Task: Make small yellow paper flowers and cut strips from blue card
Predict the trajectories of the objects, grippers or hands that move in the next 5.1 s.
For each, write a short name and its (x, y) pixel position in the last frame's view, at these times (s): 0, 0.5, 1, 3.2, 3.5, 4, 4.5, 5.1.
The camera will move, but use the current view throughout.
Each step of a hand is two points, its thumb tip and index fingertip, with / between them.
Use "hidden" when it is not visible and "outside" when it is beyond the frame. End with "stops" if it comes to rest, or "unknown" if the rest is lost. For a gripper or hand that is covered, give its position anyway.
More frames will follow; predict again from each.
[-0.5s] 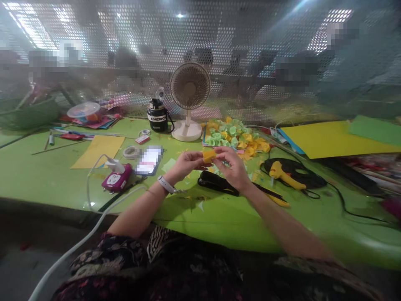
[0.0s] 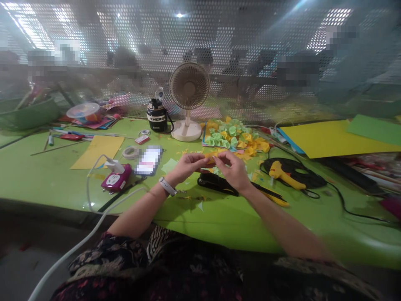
small folded yellow paper: (209, 158) (210, 159) (213, 159) (195, 155) (196, 161) (195, 165) stops
left hand: (210, 160)/(212, 160) (210, 159)/(213, 162) (211, 161)/(212, 164) (198, 153)/(194, 158) (197, 159)/(194, 164) (197, 164)/(193, 163) (195, 163)/(192, 158) (195, 160)/(193, 159)
right hand: (213, 157)/(216, 161) (213, 158)/(215, 161) (216, 154)/(220, 156) (303, 231)/(299, 236) (242, 159)/(241, 159) (239, 166)/(240, 163) stops

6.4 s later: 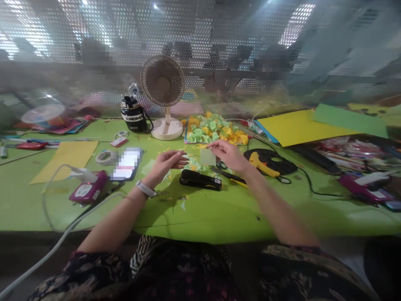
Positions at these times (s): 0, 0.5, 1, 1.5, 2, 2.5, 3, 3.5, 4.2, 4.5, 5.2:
small light green paper: (207, 157) (192, 161) (193, 161) (192, 162) (193, 162) (198, 162) (191, 167) (193, 162) (197, 156) (191, 156) (191, 163)
left hand: (184, 152)/(186, 155) (189, 158)/(183, 162) (190, 160)/(192, 161) (193, 163)/(195, 162) (193, 163)/(195, 163) (193, 164)/(194, 165) (196, 169)/(195, 171) (193, 166)/(192, 168) (190, 161)/(190, 163) (190, 158)/(188, 162) (190, 160)/(184, 166)
right hand: (210, 149)/(207, 149) (200, 162)/(191, 154) (195, 158)/(198, 161) (194, 160)/(199, 161) (194, 160)/(199, 162) (201, 153)/(205, 161) (192, 163)/(202, 169) (205, 150)/(210, 161) (200, 152)/(208, 163) (190, 163)/(195, 170) (198, 167)/(192, 162)

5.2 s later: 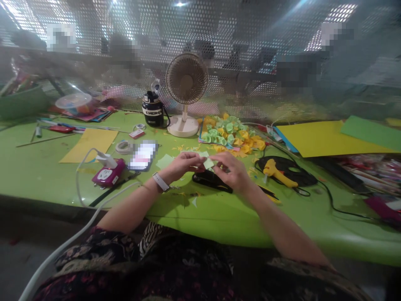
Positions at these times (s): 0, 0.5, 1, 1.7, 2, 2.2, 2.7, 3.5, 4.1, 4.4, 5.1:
small light green paper: (207, 161) (207, 161) (209, 160) (209, 162) (212, 163) (210, 165) (207, 165) (209, 167) (204, 157) (201, 152) (201, 152)
dark-handled scissors: hidden hidden hidden hidden hidden hidden hidden hidden (230, 165) (229, 164) (237, 155)
left hand: (207, 158)/(199, 164) (209, 163)/(206, 166) (210, 164)/(211, 166) (210, 164)/(211, 167) (210, 166)/(210, 170) (211, 169)/(207, 173) (212, 168)/(207, 173) (211, 170)/(205, 174) (204, 155)/(198, 155) stops
right hand: (214, 166)/(208, 161) (210, 165)/(209, 164) (211, 161)/(212, 161) (210, 161)/(211, 162) (214, 158)/(217, 163) (209, 163)/(216, 170) (209, 162)/(216, 172) (210, 163)/(215, 171) (237, 164)/(239, 166) (231, 171)/(235, 171) (242, 159)/(244, 157)

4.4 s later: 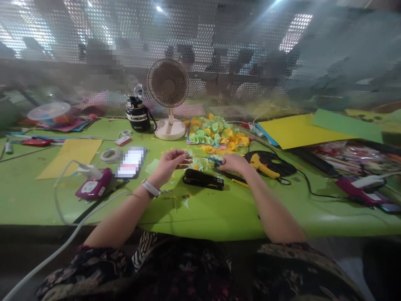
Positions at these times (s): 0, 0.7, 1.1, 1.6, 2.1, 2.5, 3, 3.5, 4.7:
dark-handled scissors: (217, 162) (224, 153) (217, 152) (199, 160) stops
right hand: (220, 168)/(224, 168) (230, 157)/(231, 154) (211, 155)/(217, 153) (195, 170)/(201, 168) (194, 170)/(202, 168) (194, 170)/(202, 169) (193, 169)/(203, 168) (194, 170)/(204, 169) (196, 168)/(206, 170)

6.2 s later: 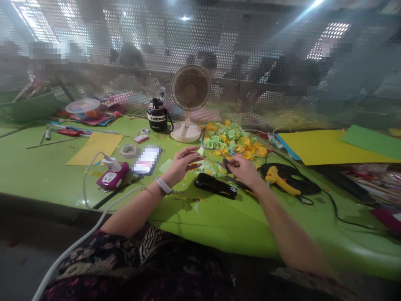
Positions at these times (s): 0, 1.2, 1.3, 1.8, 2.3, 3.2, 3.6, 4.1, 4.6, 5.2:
small folded yellow paper: hidden hidden hidden hidden (192, 167) (197, 154) (201, 155) (201, 157) (197, 152) (198, 152)
small light green paper: (201, 150) (198, 153) (198, 153) (212, 152) (226, 156) (199, 201) stops
dark-handled scissors: (226, 162) (213, 161) (213, 163) (213, 163) (213, 163) (213, 163) (216, 163) (224, 159) (216, 161) (212, 165)
left hand: (199, 154)/(199, 149) (197, 153)/(197, 146) (197, 153)/(197, 145) (199, 155)/(199, 145) (194, 164)/(192, 155) (194, 152)/(189, 151) (201, 158)/(199, 149) (202, 156)/(198, 155) (201, 152)/(196, 153) (202, 153)/(198, 156)
right hand: (219, 164)/(228, 167) (216, 166)/(219, 165) (215, 162)/(216, 163) (210, 149)/(214, 152) (223, 155)/(226, 158) (224, 162)/(224, 162) (218, 170)/(220, 168) (223, 165)/(226, 163) (211, 168)/(218, 167) (206, 171)/(215, 171)

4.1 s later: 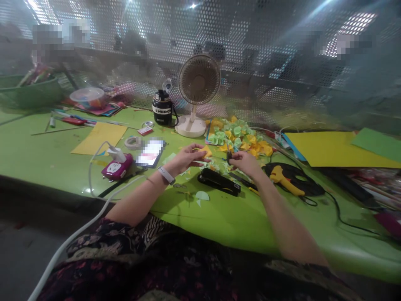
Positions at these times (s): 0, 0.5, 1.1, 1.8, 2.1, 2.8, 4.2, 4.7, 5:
dark-handled scissors: (229, 156) (222, 157) (217, 160) (217, 161) (217, 162) (219, 161) (219, 161) (222, 158) (224, 158)
left hand: (207, 152)/(203, 150) (206, 147)/(201, 148) (208, 149)/(203, 151) (206, 152)/(205, 151) (205, 152)/(205, 152) (204, 146)/(204, 150) (206, 147)/(204, 150) (204, 145)/(201, 147) (198, 141)/(202, 146)
right hand: (227, 162)/(230, 160) (217, 164)/(223, 163) (211, 166)/(219, 167) (211, 168)/(217, 169) (212, 167)/(218, 169) (212, 166)/(221, 170) (212, 165)/(220, 170) (215, 163)/(222, 166) (217, 162)/(226, 164)

